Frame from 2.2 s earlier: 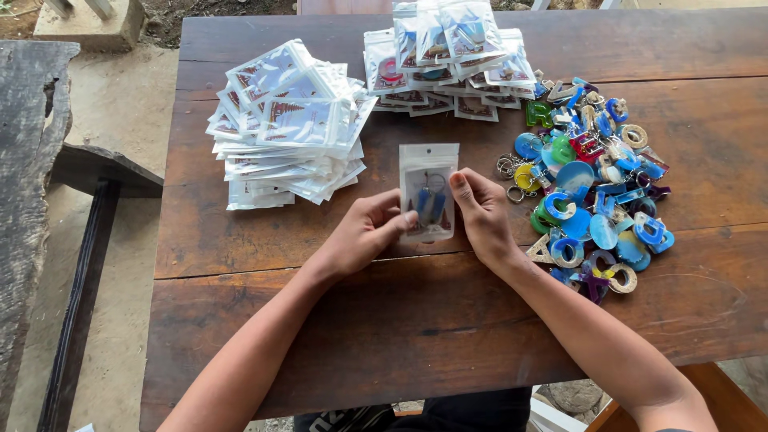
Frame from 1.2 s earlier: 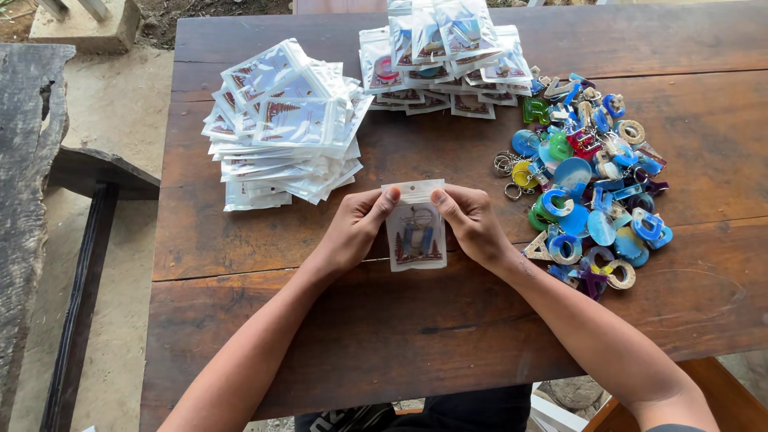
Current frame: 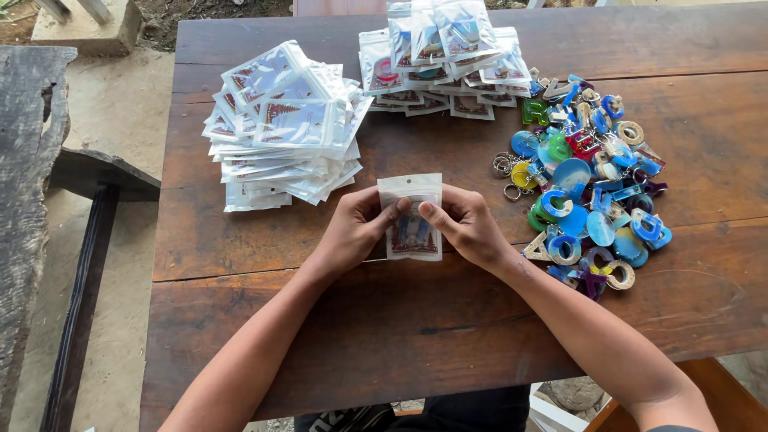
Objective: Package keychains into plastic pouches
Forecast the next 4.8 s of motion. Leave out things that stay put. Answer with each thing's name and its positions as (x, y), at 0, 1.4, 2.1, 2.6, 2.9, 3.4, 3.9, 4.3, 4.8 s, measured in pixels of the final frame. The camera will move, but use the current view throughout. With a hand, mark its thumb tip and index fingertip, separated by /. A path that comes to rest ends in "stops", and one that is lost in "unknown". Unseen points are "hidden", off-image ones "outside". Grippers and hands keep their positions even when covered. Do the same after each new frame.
clear pouch with blue keychain inside: (412, 217) (544, 51) (528, 34) (515, 42) (512, 44) stops
left hand: (413, 196)/(415, 207) (398, 187)/(403, 185) (405, 195)/(411, 204) (406, 197)/(416, 205) (407, 198)/(417, 207) (411, 203)/(415, 207) (412, 207)/(418, 207) (412, 207)/(419, 210) (415, 210)/(415, 216)
right hand: (417, 196)/(422, 218) (533, 94)/(562, 77) (545, 50)/(548, 49) (526, 58)/(542, 47) (528, 60)/(537, 43) (542, 38)/(539, 32) (524, 128)/(514, 125) (518, 170)/(513, 162) (517, 157)/(515, 159)

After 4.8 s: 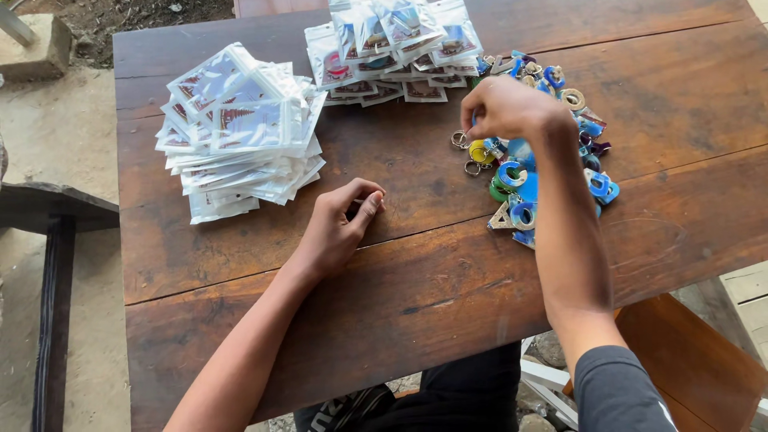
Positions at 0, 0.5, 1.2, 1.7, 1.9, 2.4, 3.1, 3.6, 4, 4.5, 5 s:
blue resin letter keychain: (476, 120) (440, 134) (423, 169) (413, 177) stops
white printed zip pouch: (256, 125) (256, 125) (256, 125) (256, 125) (256, 125) (256, 125) (335, 127) (360, 150) (381, 178) stops
left hand: (381, 197)/(382, 203) (380, 197)/(382, 204) (378, 197)/(383, 196) (376, 205)/(378, 200) (378, 207)/(378, 202) (385, 220)/(378, 224) (343, 170)/(367, 169) (302, 159)/(370, 182) (369, 194)/(351, 165) (364, 192)/(365, 155) (353, 188)/(359, 155)
right hand: (471, 136)/(470, 138) (466, 118)/(467, 120) (414, 163)/(420, 160) (390, 169)/(394, 166) (346, 163)/(354, 159) (307, 175)/(290, 152) (375, 178)/(366, 139) (417, 177)/(400, 176) (433, 161)/(422, 176) (409, 169)/(407, 142) (401, 167)/(403, 156)

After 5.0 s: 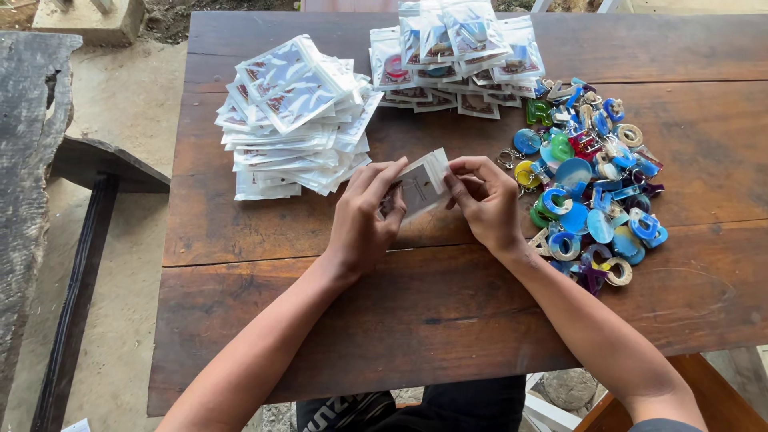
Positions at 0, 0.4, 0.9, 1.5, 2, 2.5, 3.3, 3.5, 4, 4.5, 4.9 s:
white printed zip pouch: (418, 186) (417, 204) (417, 200) (415, 200) (413, 205) (409, 195) stops
left hand: (393, 189)/(405, 157) (440, 224)/(426, 183) (427, 225)/(422, 181) (432, 213)/(423, 170) (433, 222)/(423, 169) (425, 206)/(416, 171) stops
right hand: (444, 175)/(448, 166) (433, 195)/(435, 173) (432, 194)/(432, 175) (442, 183)/(432, 194) (437, 206)/(414, 186) (472, 187)/(456, 168) (458, 180)/(449, 164) (459, 183)/(449, 174) (444, 191)/(451, 156) (442, 185)/(445, 165) (443, 184)/(445, 169)

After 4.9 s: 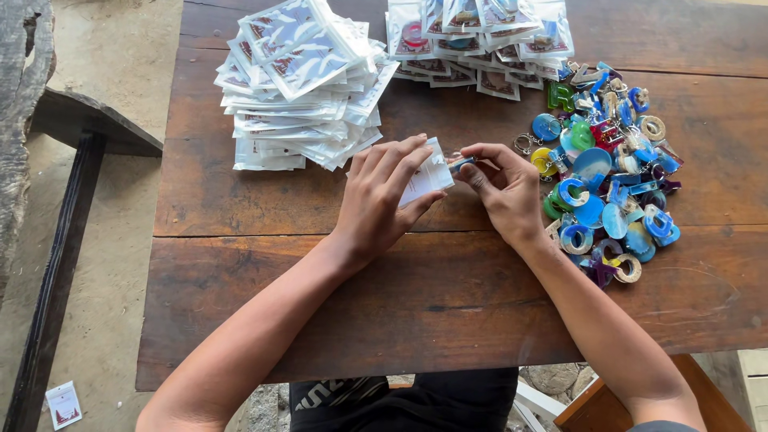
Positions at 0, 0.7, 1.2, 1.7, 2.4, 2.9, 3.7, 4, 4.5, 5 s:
blue resin letter keychain: (460, 162) (459, 164) (449, 176) (441, 179) (431, 193) (427, 193) (424, 195) (423, 201) hidden hidden
white printed zip pouch: (425, 173) (425, 176) (429, 180) (428, 183) (428, 186) (427, 186) (430, 184) (432, 187) stops
left hand: (442, 191)/(433, 146) (440, 195)/(428, 136) (442, 200)/(438, 142) (442, 200)/(439, 142) (441, 206)/(440, 143) (441, 206)/(442, 146) (445, 205)/(439, 144) (447, 207)/(443, 147) stops
right hand: (459, 165)/(462, 150) (462, 167)/(471, 152) (441, 182)/(449, 162) (442, 183)/(441, 168) (441, 185)/(442, 179) (442, 186)/(441, 181) (458, 172)/(442, 183) (454, 180)/(436, 202) (443, 192)/(419, 192) (443, 192)/(427, 211)

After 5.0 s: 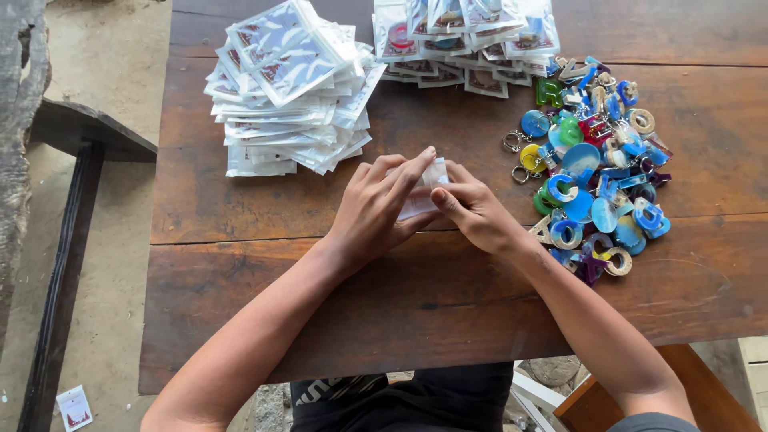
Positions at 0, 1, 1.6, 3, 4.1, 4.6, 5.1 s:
blue resin letter keychain: hidden (421, 183) (424, 184) (434, 213) (439, 231) (436, 222) (432, 211)
white printed zip pouch: (421, 192) (436, 176) (439, 181) (435, 199) (438, 221) (436, 213) (432, 199)
left hand: (439, 211)/(433, 148) (434, 205)/(425, 136) (435, 210)/(427, 139) (417, 184)/(418, 139) (426, 194)/(432, 165) (421, 184)/(428, 162) (411, 171)/(413, 150)
right hand: (432, 193)/(417, 212) (452, 166)/(437, 187) (439, 195)/(429, 203) (453, 165)/(456, 134) (442, 192)/(439, 153) (446, 186)/(444, 151) (449, 172)/(443, 145)

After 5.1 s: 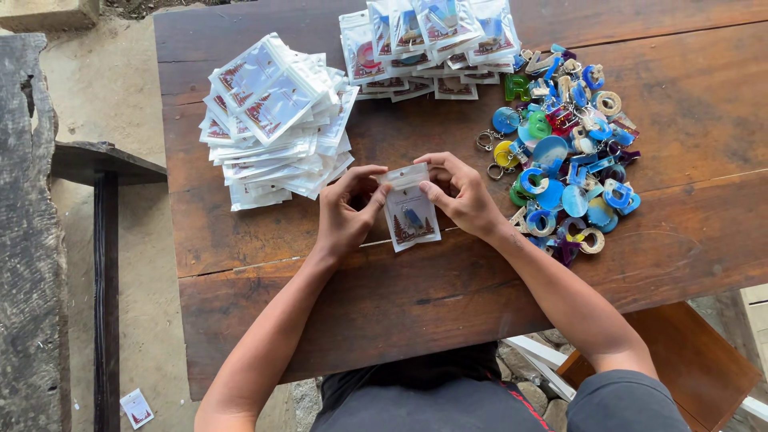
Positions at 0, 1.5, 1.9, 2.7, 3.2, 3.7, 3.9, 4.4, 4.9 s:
blue resin letter keychain: (412, 218) (412, 219) (407, 213) (478, 94) (511, 14) (491, 24) stops
white printed zip pouch: (410, 208) (411, 208) (405, 202) (480, 82) (511, 1) (488, 18) stops
left hand: (389, 186)/(387, 168) (389, 186)/(379, 170) (384, 182)/(371, 165) (385, 184)/(382, 168) (382, 183)/(379, 167) (381, 183)/(380, 168) (381, 183)/(383, 178) (378, 186)/(383, 179) (376, 189)/(379, 187)
right hand: (422, 182)/(415, 158) (429, 176)/(427, 180) (427, 172)/(424, 177) (478, 123)/(495, 102) (521, 28)/(534, 16) (502, 32)/(516, 23) (497, 26)/(510, 5) (333, 111)/(304, 91) (319, 105)/(296, 106)

